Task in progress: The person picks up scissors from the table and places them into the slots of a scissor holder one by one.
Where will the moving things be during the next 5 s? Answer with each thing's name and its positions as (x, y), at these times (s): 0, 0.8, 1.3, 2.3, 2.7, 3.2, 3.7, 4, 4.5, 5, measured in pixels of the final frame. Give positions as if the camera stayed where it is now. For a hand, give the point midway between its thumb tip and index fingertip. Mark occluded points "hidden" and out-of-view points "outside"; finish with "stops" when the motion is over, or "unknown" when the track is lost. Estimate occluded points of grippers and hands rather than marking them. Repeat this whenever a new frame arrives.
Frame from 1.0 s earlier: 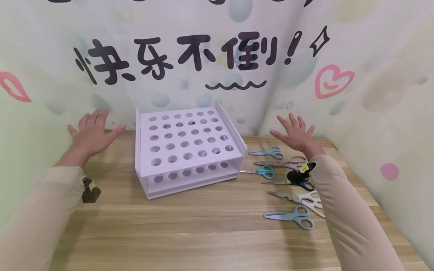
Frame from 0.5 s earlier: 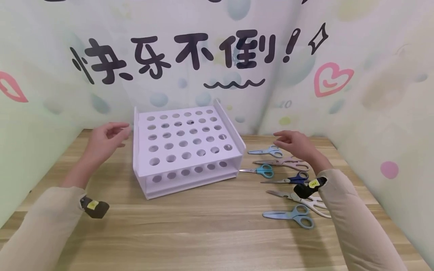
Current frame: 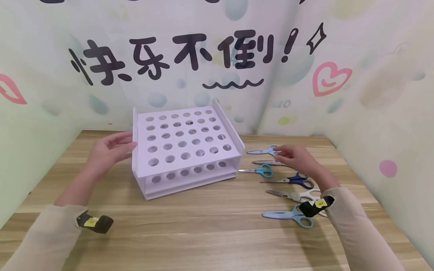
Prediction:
teal-handled scissors: (258, 171) (258, 171) (258, 171) (258, 167) (258, 163) (257, 158) (255, 155) (255, 153) (255, 143) (256, 131)
right hand: (273, 154) (273, 170) (269, 173) (270, 170) (269, 166) (269, 156) (266, 150) (265, 148) (266, 135) (266, 120)

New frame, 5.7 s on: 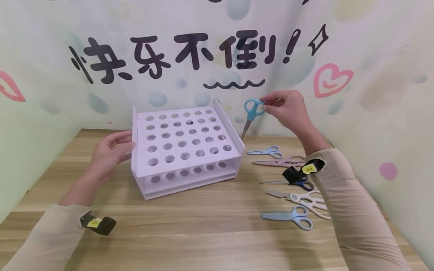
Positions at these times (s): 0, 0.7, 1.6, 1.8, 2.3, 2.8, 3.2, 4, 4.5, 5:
teal-handled scissors: (251, 117) (238, 112) (224, 127) (223, 130) (222, 135) stops
right hand: (261, 104) (246, 97) (230, 116) (229, 120) (226, 124) (225, 127) (226, 128) (232, 125) (247, 129) (264, 141)

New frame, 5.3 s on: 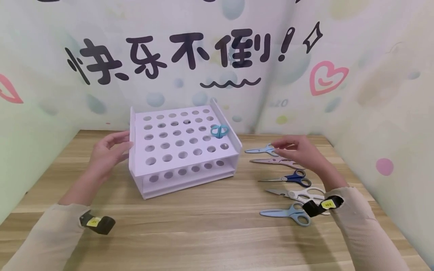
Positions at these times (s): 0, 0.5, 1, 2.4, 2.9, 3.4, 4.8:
right hand: (272, 149) (289, 164) (298, 184) (307, 218) (304, 218) (304, 219) (309, 211)

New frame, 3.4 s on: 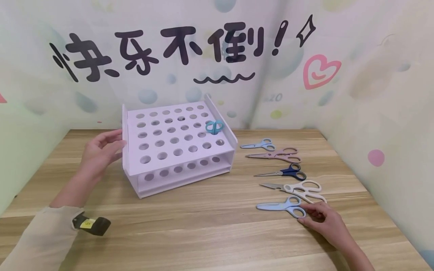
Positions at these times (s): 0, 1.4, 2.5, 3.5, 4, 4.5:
light blue scissors with blade cover: (283, 206) (287, 200) (275, 179) (241, 156) (222, 147) (212, 135)
right hand: (300, 212) (305, 205) (291, 173) (255, 148) (235, 134) (224, 121)

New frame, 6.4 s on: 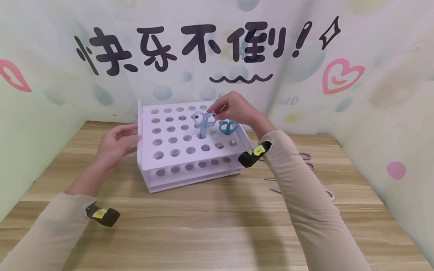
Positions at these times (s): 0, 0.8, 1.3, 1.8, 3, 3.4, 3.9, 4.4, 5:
right hand: (211, 115) (206, 124) (206, 124) (206, 124) (251, 118) (278, 125) (306, 143) (328, 166) (335, 189)

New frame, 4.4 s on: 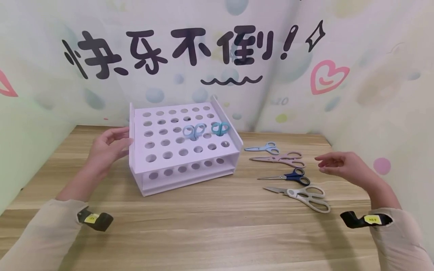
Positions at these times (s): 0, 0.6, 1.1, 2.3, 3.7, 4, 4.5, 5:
white kitchen scissors: (297, 193) (297, 193) (297, 193) (296, 195) (307, 199) (311, 197) (317, 194) (305, 185)
right hand: (317, 164) (324, 186) (324, 201) (321, 205) (328, 202) (330, 192) (332, 174) (321, 161)

